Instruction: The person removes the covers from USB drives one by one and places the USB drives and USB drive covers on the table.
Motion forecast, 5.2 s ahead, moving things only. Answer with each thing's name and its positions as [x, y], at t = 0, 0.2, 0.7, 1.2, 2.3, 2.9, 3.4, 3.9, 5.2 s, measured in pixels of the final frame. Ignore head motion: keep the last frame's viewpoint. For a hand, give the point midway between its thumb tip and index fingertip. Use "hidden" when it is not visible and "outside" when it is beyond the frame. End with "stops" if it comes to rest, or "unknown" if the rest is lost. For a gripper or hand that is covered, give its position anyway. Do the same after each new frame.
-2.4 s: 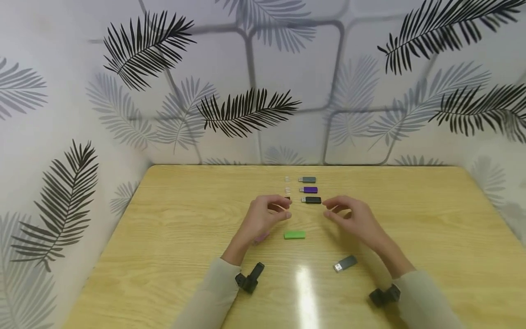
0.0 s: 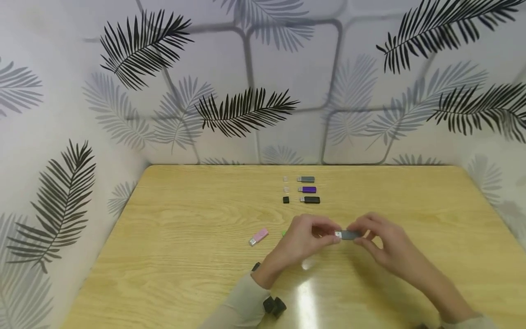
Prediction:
gray USB drive: [348, 235] [347, 223] [335, 201] [324, 194] [311, 193] [309, 193] [321, 188] [322, 189] [312, 209]
clear USB cap: [338, 235] [335, 223] [323, 201] [312, 195] [299, 194] [297, 194] [281, 184] [279, 186] [284, 209]
left hand: [335, 230] [334, 220] [323, 201] [313, 193] [301, 192] [299, 192] [285, 185] [281, 184] [287, 206]
right hand: [345, 231] [344, 221] [334, 201] [324, 193] [312, 194] [311, 194] [321, 189] [322, 189] [312, 207]

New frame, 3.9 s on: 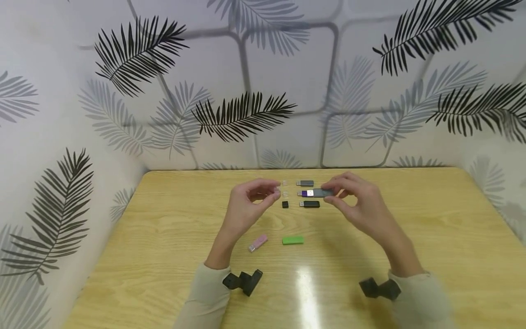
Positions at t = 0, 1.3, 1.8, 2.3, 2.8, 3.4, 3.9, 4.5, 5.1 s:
gray USB drive: [321, 193] [312, 212] [316, 215] stops
clear USB cap: [277, 190] [283, 213] stops
left hand: [279, 189] [285, 210] [287, 212] [288, 211] [287, 211] [285, 210] [281, 209] [273, 205] [265, 207]
right hand: [320, 193] [311, 210] stops

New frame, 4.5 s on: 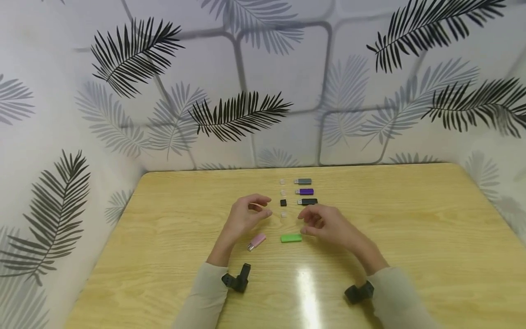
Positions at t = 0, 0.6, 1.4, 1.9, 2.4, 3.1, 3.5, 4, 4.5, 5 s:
green USB drive: [293, 238] [293, 237] [295, 226] [298, 221] [300, 217] [303, 216] [303, 216] [315, 210] [314, 213] [313, 217]
green USB cap: [284, 239] [284, 238] [286, 226] [289, 219] [290, 215] [291, 214] [292, 215] [279, 206] [283, 213] [285, 223]
left hand: [271, 204] [263, 206] [279, 212] [289, 216] [292, 212] [292, 211] [293, 212] [281, 205] [285, 211] [287, 219]
right hand: [299, 221] [292, 233] [295, 224] [297, 219] [299, 216] [302, 215] [302, 215] [314, 208] [313, 211] [313, 216]

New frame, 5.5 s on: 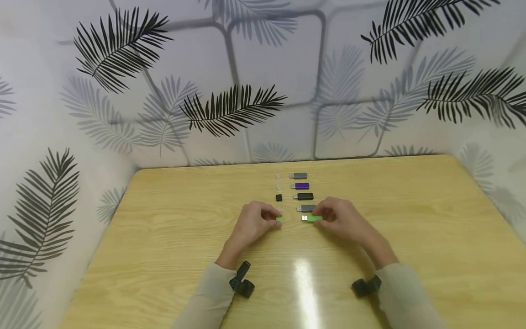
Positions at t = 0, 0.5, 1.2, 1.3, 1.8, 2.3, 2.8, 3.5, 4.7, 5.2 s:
pink USB drive: [253, 238] [253, 238] [253, 238] [253, 238] [253, 238] [253, 238] [253, 238] [252, 237] [272, 236] [286, 235]
clear USB cap: [246, 243] [246, 243] [246, 243] [246, 243] [246, 243] [246, 243] [246, 243] [246, 241] [263, 237] [277, 234]
left hand: [282, 216] [282, 218] [282, 217] [281, 217] [279, 212] [272, 203] [260, 218] [251, 236] [267, 231] [281, 229]
right hand: [312, 216] [309, 217] [309, 216] [308, 216] [307, 214] [308, 209] [302, 205] [283, 214] [277, 231] [289, 230]

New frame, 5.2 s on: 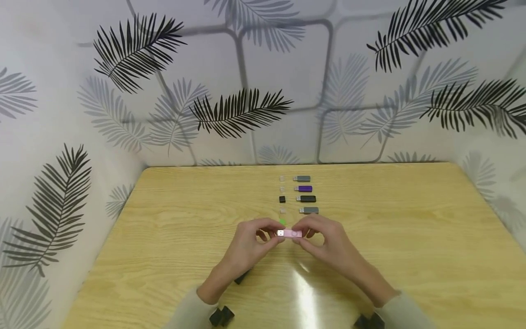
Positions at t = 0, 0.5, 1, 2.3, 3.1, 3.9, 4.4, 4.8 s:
pink USB drive: [290, 234] [294, 238] [295, 240] [314, 226] [316, 234] [317, 235] [316, 235] [312, 236]
clear USB cap: [280, 233] [284, 238] [285, 240] [267, 227] [274, 238] [281, 236] [285, 235] [285, 235]
left hand: [285, 229] [288, 234] [289, 236] [271, 223] [277, 233] [284, 230] [286, 230] [277, 222]
right hand: [292, 231] [296, 235] [298, 238] [316, 225] [315, 230] [315, 232] [314, 230] [313, 225]

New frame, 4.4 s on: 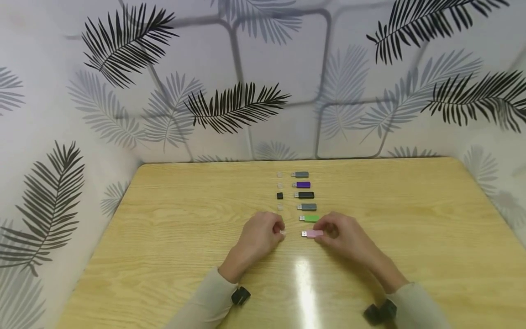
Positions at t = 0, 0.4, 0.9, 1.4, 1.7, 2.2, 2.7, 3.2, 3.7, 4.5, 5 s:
black USB drive with cap: [237, 272] [237, 272] [237, 272] [237, 272] [237, 272] [236, 269] [231, 262] [235, 259] [243, 254] [268, 259] [278, 269]
left hand: [284, 227] [274, 220] [260, 222] [245, 232] [236, 235] [235, 248] [237, 252] [239, 254] [244, 251] [267, 252] [277, 262]
right hand: [312, 228] [311, 222] [303, 223] [270, 241] [256, 247] [242, 261] [238, 255] [243, 251] [251, 248] [273, 254] [282, 263]

